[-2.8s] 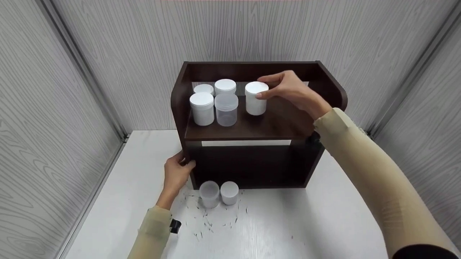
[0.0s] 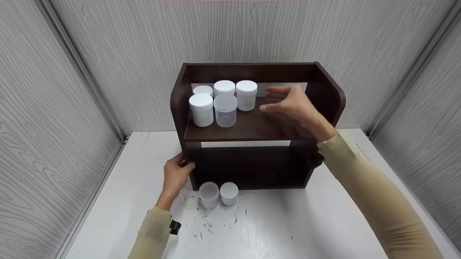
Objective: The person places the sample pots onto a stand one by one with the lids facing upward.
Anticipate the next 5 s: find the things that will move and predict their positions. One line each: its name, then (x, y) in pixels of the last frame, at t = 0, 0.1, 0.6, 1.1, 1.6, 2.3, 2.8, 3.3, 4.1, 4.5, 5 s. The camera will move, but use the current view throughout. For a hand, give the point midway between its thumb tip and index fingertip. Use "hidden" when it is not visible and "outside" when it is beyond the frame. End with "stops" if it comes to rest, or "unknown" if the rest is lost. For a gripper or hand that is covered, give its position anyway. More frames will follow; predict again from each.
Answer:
short white lidded sample pot: (229, 194) (229, 194) (229, 194) (229, 194) (229, 194) (229, 194) (229, 194) (229, 194) (228, 194) (235, 200) (243, 204)
right hand: (260, 95) (262, 99) (274, 136) (280, 181) (279, 203) (270, 207) (248, 199) (233, 186) (226, 186) (233, 191) (241, 197)

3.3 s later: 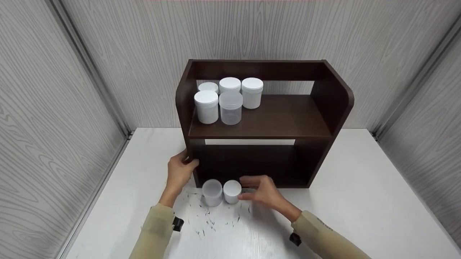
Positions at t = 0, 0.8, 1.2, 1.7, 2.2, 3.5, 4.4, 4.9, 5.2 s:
short white lidded sample pot: (232, 191) (231, 192) (238, 198) (246, 202) (251, 204) (266, 200) (276, 187) (279, 170) (278, 155)
right hand: (237, 184) (229, 183) (236, 189) (245, 195) (249, 197) (263, 194) (274, 179) (277, 163) (276, 147)

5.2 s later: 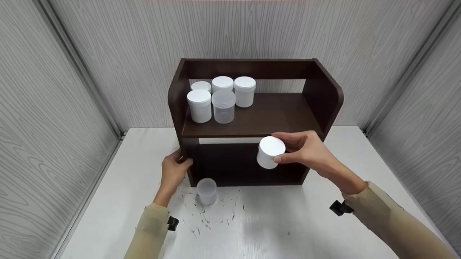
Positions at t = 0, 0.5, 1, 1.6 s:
short white lidded sample pot: (271, 153) (263, 129) (256, 115) (250, 110)
right hand: (269, 144) (262, 120) (254, 105) (246, 100)

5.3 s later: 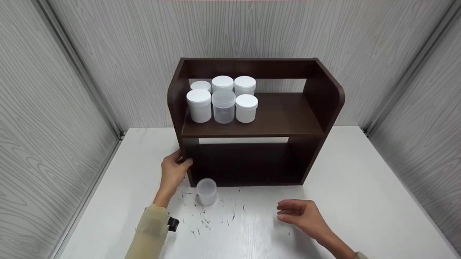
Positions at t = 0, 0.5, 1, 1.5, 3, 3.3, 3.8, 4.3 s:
translucent plastic sample pot: (207, 191) (207, 191) (207, 191) (206, 192) (210, 195) (211, 195) (215, 196) (226, 200)
right hand: (275, 206) (252, 201) (223, 190) (210, 181) (207, 187) (208, 188) (212, 189) (223, 192)

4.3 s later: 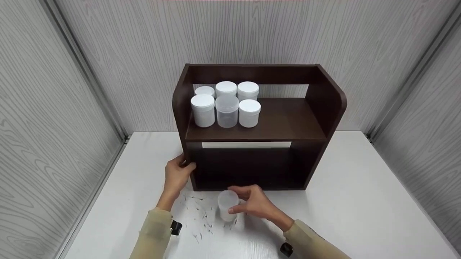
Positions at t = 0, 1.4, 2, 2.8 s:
translucent plastic sample pot: (228, 204) (259, 198) (265, 186) (270, 165)
right hand: (226, 196) (257, 189) (264, 177) (270, 155)

